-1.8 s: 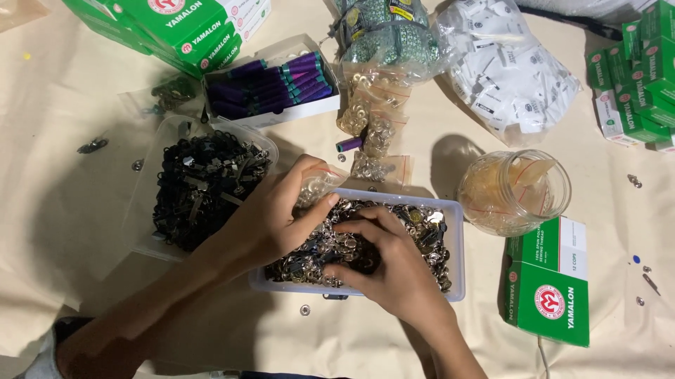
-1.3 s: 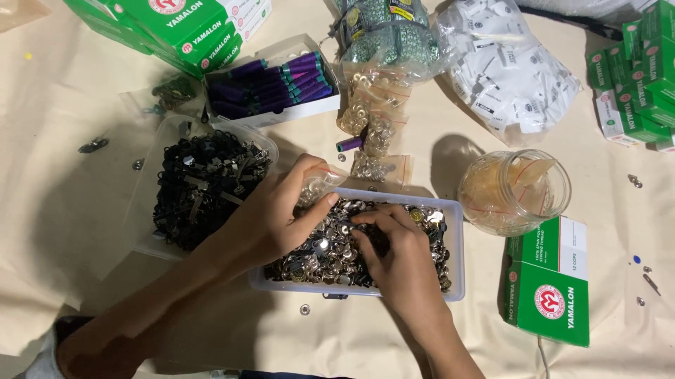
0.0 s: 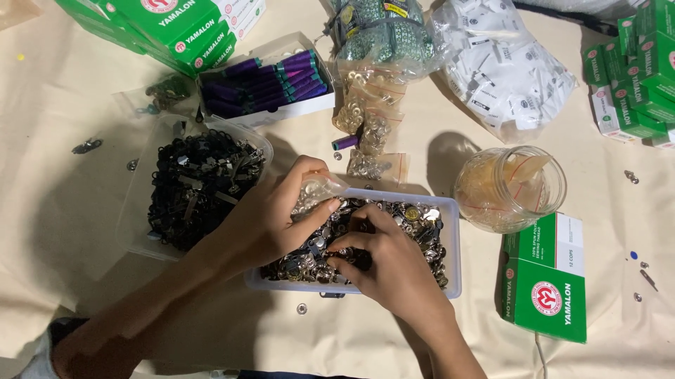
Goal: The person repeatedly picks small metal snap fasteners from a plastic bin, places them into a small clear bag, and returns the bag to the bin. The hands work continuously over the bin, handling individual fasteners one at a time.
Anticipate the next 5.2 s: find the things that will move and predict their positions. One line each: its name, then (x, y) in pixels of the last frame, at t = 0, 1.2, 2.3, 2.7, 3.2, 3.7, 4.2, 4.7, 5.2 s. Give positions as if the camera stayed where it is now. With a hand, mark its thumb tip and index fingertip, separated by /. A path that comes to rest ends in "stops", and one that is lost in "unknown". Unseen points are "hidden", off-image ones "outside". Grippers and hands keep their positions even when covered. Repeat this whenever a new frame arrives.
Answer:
small clear zip bag of snap fasteners: (315, 193) (321, 197) (334, 222) (334, 218) (320, 197) (311, 205) (324, 220) (329, 224) (329, 224)
left hand: (334, 205)/(327, 177) (338, 208)/(333, 200) (347, 240)/(352, 209) (345, 233)/(349, 209) (333, 202)/(320, 208) (338, 212)/(334, 204) (332, 213)/(336, 216) (347, 234)/(341, 215) (352, 238)/(338, 216)
right hand: (332, 262)/(330, 252) (324, 260)/(327, 257) (364, 223)/(363, 220) (370, 219)/(368, 218) (335, 251)/(334, 245) (349, 259)/(351, 248) (353, 245)/(350, 236) (361, 230)/(362, 225) (369, 224)/(372, 220)

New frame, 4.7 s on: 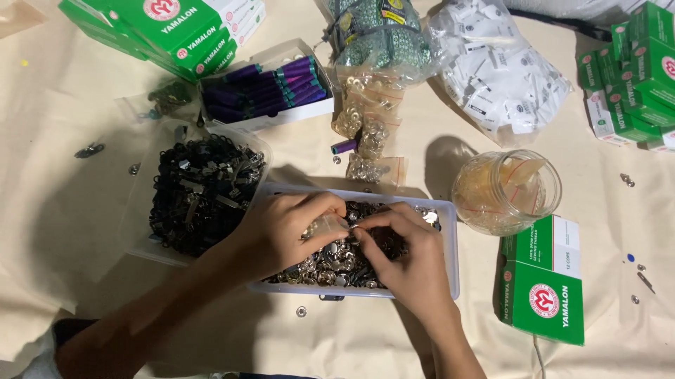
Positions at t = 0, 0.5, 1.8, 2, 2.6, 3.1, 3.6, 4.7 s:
small clear zip bag of snap fasteners: (327, 226) (327, 226) (348, 225) (344, 224) (394, 201) (384, 221) (370, 198) (376, 208)
left hand: (345, 236)/(339, 217) (350, 240)/(336, 218) (343, 243)/(347, 205) (345, 238)/(347, 209) (397, 219)/(406, 186) (396, 237)/(400, 205) (391, 219)/(386, 196) (390, 229)/(389, 202)
right hand: (359, 232)/(360, 226) (366, 226)/(370, 221) (386, 239)/(373, 224) (378, 245)/(383, 231) (424, 212)/(423, 207) (410, 225)/(408, 213) (400, 249)/(400, 239) (414, 214)/(414, 206)

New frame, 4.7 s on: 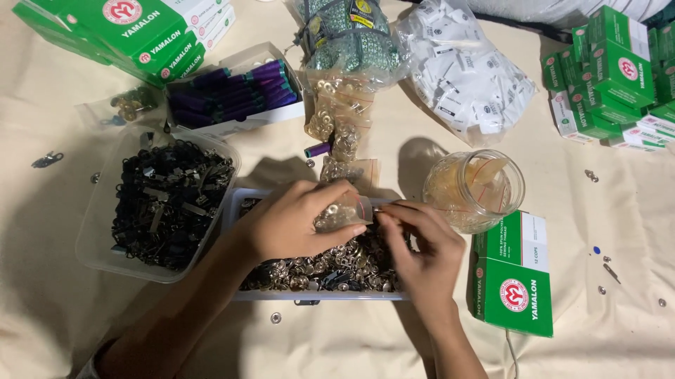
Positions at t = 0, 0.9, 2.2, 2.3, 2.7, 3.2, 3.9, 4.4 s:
small clear zip bag of snap fasteners: (344, 213) (332, 199) (336, 211) (336, 211) (336, 212) (344, 222) (336, 187) (345, 185)
left hand: (358, 233)/(358, 206) (352, 211)/(340, 194) (356, 224)/(344, 199) (356, 225)/(345, 200) (356, 228)/(350, 201) (359, 239)/(369, 211) (332, 180)/(352, 173) (344, 194)/(359, 181)
right hand: (381, 218)/(381, 210) (340, 255)/(342, 245) (341, 256)/(345, 258) (331, 265)/(325, 257) (338, 249)/(343, 253) (397, 224)/(395, 225) (351, 250)/(341, 246) (345, 252)/(343, 249)

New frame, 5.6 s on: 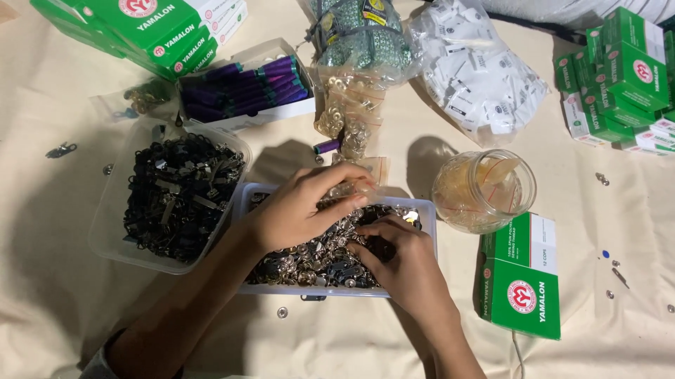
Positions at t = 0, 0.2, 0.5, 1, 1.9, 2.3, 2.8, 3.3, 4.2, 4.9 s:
small clear zip bag of snap fasteners: (349, 192) (352, 192) (352, 193) (350, 201) (354, 205) (343, 192) (342, 199) (355, 202) (348, 188) (349, 192)
left hand: (364, 202)/(371, 181) (363, 203)/(371, 183) (364, 204)/(375, 185) (367, 217)/(374, 189) (372, 219)/(382, 202) (364, 208)/(364, 188) (365, 211)/(367, 201) (362, 210)/(379, 201) (354, 189)/(367, 180) (360, 203)/(370, 183)
right hand: (350, 246)/(357, 231) (352, 244)/(356, 239) (355, 243)/(357, 244) (389, 220)/(384, 224) (403, 220)/(391, 210) (359, 242)/(355, 230) (360, 236)/(357, 229) (401, 220)/(398, 215) (335, 254)/(329, 249) (336, 252)/(335, 245)

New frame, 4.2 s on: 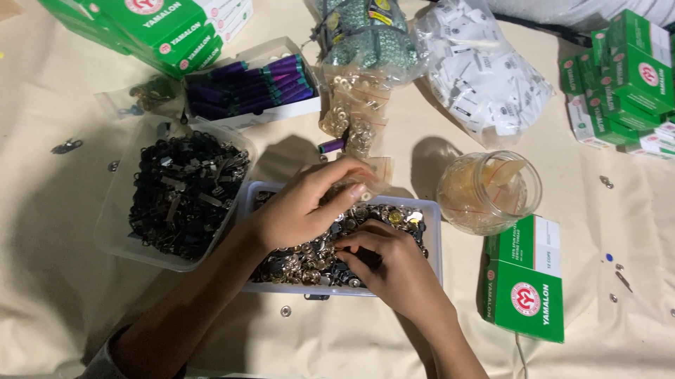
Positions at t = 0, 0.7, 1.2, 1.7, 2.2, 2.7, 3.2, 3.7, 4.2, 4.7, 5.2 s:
small clear zip bag of snap fasteners: (354, 187) (355, 192) (353, 209) (355, 182) (349, 195) (350, 198) (348, 194) (352, 184) (347, 189) (352, 201) (352, 195)
left hand: (360, 189)/(373, 180) (366, 202)/(376, 183) (375, 232)/(382, 201) (360, 183)/(368, 172) (365, 207)/(373, 198) (369, 213)/(375, 199) (368, 206)/(370, 192) (364, 193)/(369, 178) (368, 208)/(367, 184) (372, 225)/(371, 198) (370, 207)/(379, 192)
right hand: (339, 254)/(334, 248) (341, 252)/(340, 244) (392, 222)/(384, 208) (386, 217)/(380, 217) (375, 219)/(373, 210) (372, 230)/(375, 219) (343, 243)/(343, 226) (334, 256)/(330, 240) (350, 240)/(350, 244) (412, 226)/(415, 221) (404, 229)/(404, 209)

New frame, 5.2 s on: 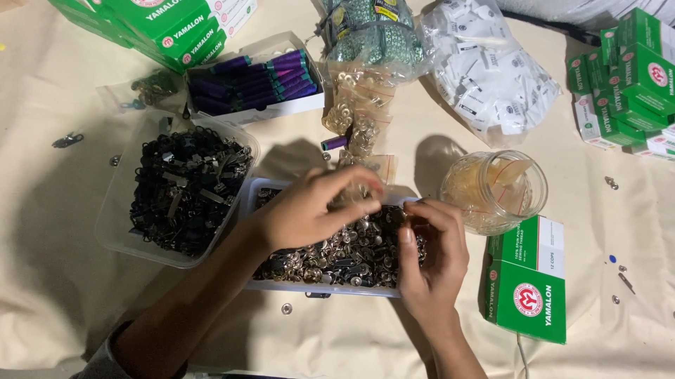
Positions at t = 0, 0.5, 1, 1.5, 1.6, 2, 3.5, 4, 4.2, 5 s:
small clear zip bag of snap fasteners: (355, 194) (349, 173) (355, 173) (354, 177) (355, 178) (355, 178) (353, 180) (354, 183) (353, 182) (358, 187)
left hand: (374, 205)/(384, 191) (365, 186)/(367, 160) (365, 191)/(370, 159) (366, 196)/(370, 169) (368, 198)/(370, 169) (365, 199)/(370, 166) (371, 196)/(372, 180) (372, 201)/(367, 185) (372, 200)/(370, 183) (374, 207)/(380, 176)
right hand: (408, 229)/(409, 209) (352, 236)/(352, 231) (335, 247)/(333, 229) (331, 246)/(329, 240) (334, 244)/(332, 241) (359, 226)/(353, 220) (338, 240)/(334, 240) (344, 240)/(340, 237) (334, 247)/(335, 240) (402, 211)/(397, 207)

